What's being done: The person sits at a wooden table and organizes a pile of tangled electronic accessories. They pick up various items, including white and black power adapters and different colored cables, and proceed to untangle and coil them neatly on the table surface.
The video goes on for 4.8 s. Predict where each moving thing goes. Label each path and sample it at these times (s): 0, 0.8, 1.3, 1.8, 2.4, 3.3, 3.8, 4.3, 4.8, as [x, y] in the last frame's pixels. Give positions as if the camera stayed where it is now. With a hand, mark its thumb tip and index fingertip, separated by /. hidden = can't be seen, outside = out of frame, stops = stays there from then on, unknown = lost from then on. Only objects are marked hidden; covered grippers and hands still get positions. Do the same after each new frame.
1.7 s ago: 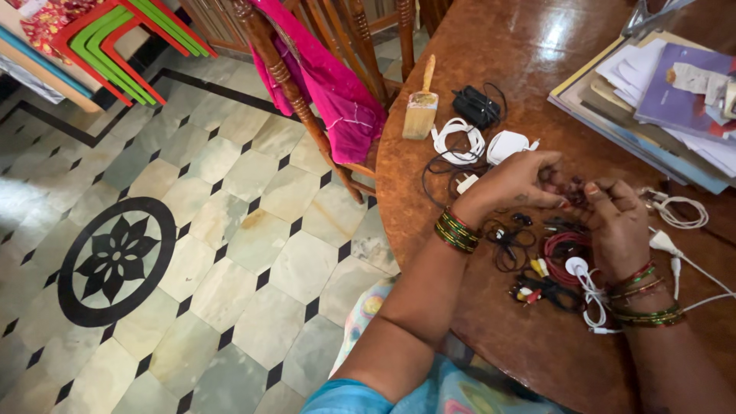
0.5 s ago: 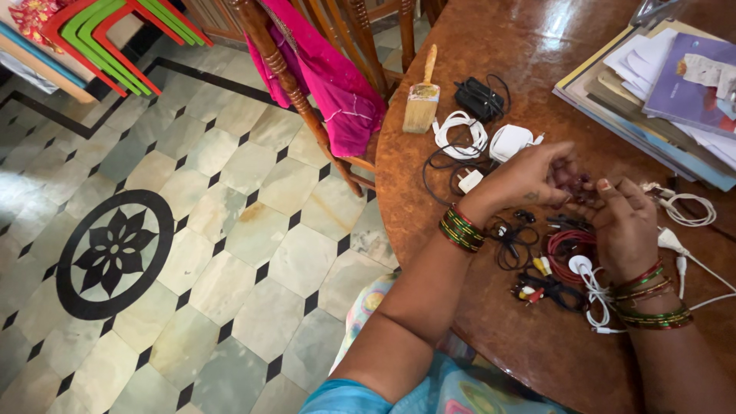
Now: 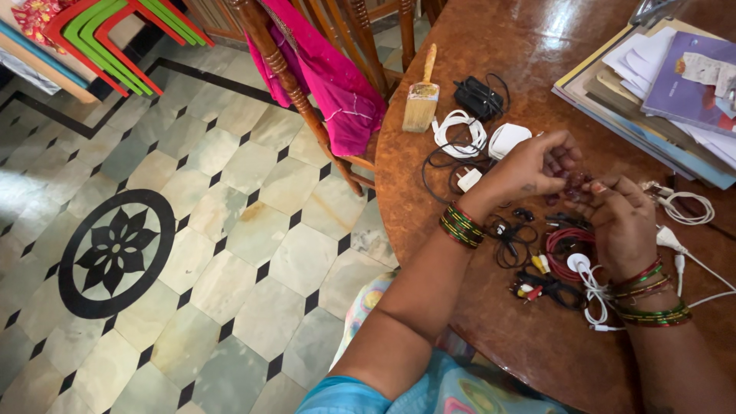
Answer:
small dark red grape-like bunch: [574, 185] [573, 189] [582, 186] [590, 188] [580, 191] [587, 186] [590, 184] stops
left hand: [565, 182]/[575, 158] [573, 182]/[572, 161] [567, 183]/[578, 161] [573, 185]/[594, 168] [577, 191]/[577, 176] [584, 194]/[591, 181] [593, 195]/[591, 178] [588, 191]/[588, 176] [593, 184]/[595, 172]
right hand: [603, 188]/[595, 187] [603, 185]/[597, 184] [614, 186]/[606, 182] [617, 180]/[608, 180] [586, 200]/[587, 187] [591, 200]/[588, 192] [597, 199]/[586, 179] [586, 193]/[584, 182] [601, 190]/[602, 186]

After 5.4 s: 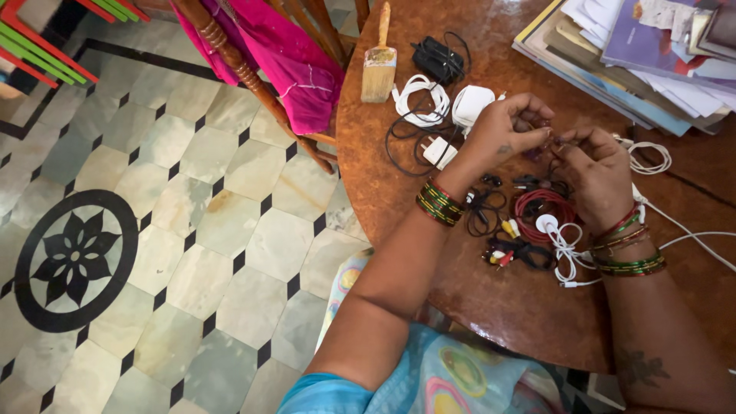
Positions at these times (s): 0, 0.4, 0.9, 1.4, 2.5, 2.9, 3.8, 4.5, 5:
left hand: [548, 132]/[548, 117] [539, 129]/[540, 114] [522, 108]/[519, 91] [520, 102]/[520, 90] [508, 91]/[522, 73] [506, 97]/[530, 69] outside/[639, 412] outside [456, 377]/[486, 351]

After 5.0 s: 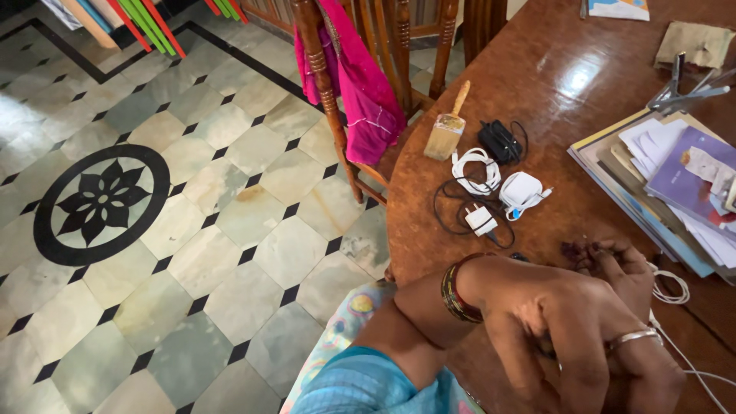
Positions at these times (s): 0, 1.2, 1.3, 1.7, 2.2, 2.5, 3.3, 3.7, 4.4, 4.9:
left hand: outside/[560, 413] [553, 396]/[615, 389] [551, 395]/[616, 390] [514, 393]/[582, 401] [512, 390]/[556, 398] [527, 411]/outside outside/[614, 404] outside/[604, 405] outside/[561, 412] outside

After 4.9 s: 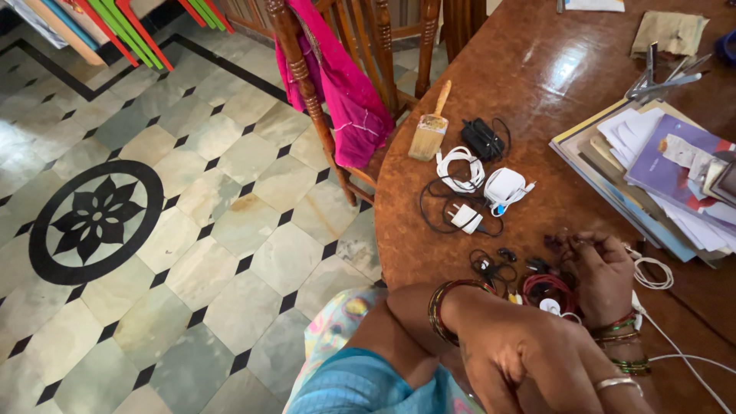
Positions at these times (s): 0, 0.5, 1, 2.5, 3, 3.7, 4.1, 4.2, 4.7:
small dark red grape-like bunch: [559, 244] [561, 245] [577, 241] hidden [562, 241] [554, 238] [555, 240] [555, 238] hidden
left hand: outside outside [598, 232]/[603, 225] [604, 308]/[629, 296] outside [513, 391]/[526, 384] [501, 395]/[507, 382] [500, 394]/[512, 385] [617, 344]/[625, 315]

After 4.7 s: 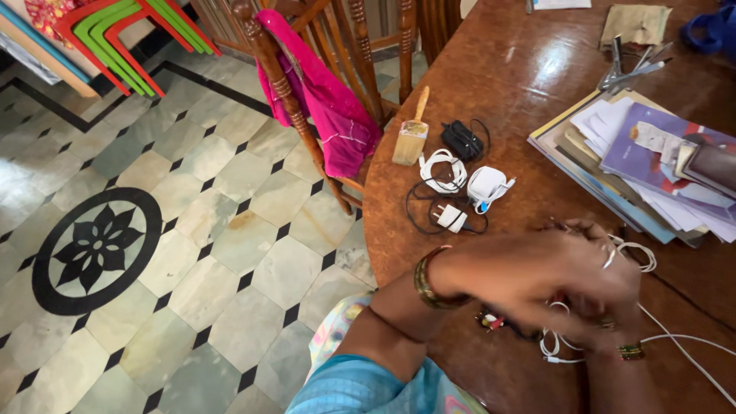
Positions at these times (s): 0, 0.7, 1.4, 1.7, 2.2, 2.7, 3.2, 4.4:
left hand: [594, 345]/[602, 315] [601, 235]/[598, 232] [600, 243]/[620, 218] [588, 248]/[596, 231] outside [494, 404]/[515, 395] [587, 238]/[592, 228] [542, 411]/[568, 400]
right hand: [570, 235]/[570, 223] [592, 228]/[587, 218] [598, 235]/[594, 214] [586, 239]/[584, 225] [581, 239]/[577, 234] [584, 239]/[581, 233] [590, 238]/[582, 219] [589, 235]/[583, 229]

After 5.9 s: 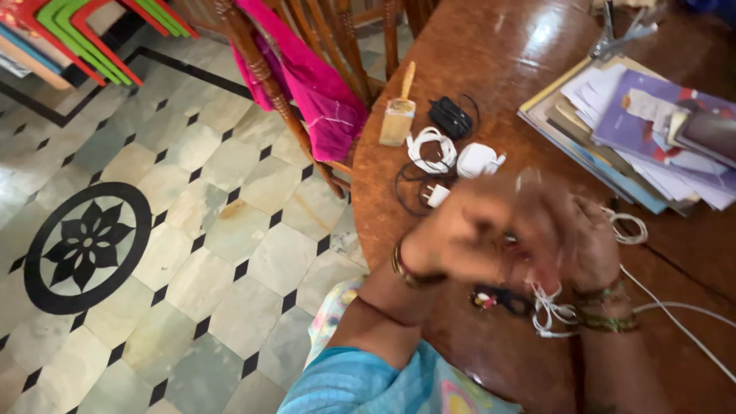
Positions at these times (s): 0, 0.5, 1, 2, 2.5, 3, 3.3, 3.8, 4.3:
left hand: [528, 276]/[534, 274] [536, 208]/[548, 199] [534, 211]/[539, 198] [540, 212]/[540, 204] [535, 210]/[539, 205] [533, 211]/[541, 206] [533, 211]/[540, 205] [533, 211]/[540, 207] [544, 216]/[543, 205]
right hand: [572, 202]/[554, 194] [577, 204]/[570, 201] [562, 208]/[560, 198] [561, 208]/[567, 202] stops

